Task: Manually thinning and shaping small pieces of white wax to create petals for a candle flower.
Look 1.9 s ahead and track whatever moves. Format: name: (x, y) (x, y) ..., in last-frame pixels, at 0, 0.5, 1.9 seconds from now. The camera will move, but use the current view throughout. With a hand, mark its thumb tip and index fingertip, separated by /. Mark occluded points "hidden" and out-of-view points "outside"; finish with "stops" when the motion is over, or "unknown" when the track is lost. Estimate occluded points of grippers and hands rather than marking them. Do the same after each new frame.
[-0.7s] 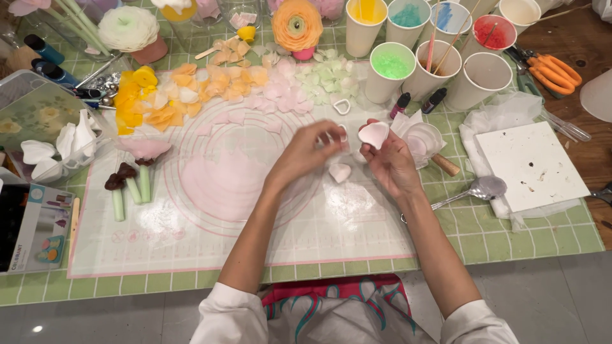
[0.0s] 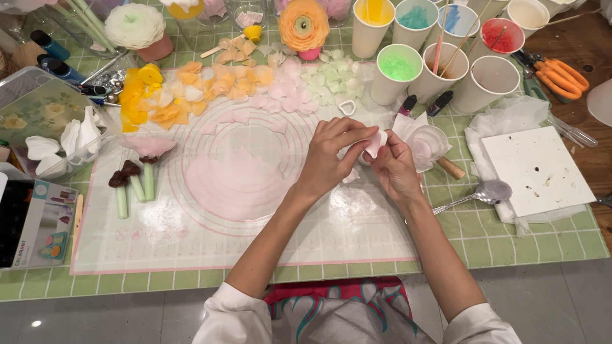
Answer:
thin pale wax petal: (373, 144) (362, 145) (353, 143)
left hand: (368, 146)/(375, 130) (356, 136)/(354, 132) (350, 141)/(348, 150)
right hand: (384, 146)/(379, 136) (383, 138)/(361, 131) (357, 149)/(360, 139)

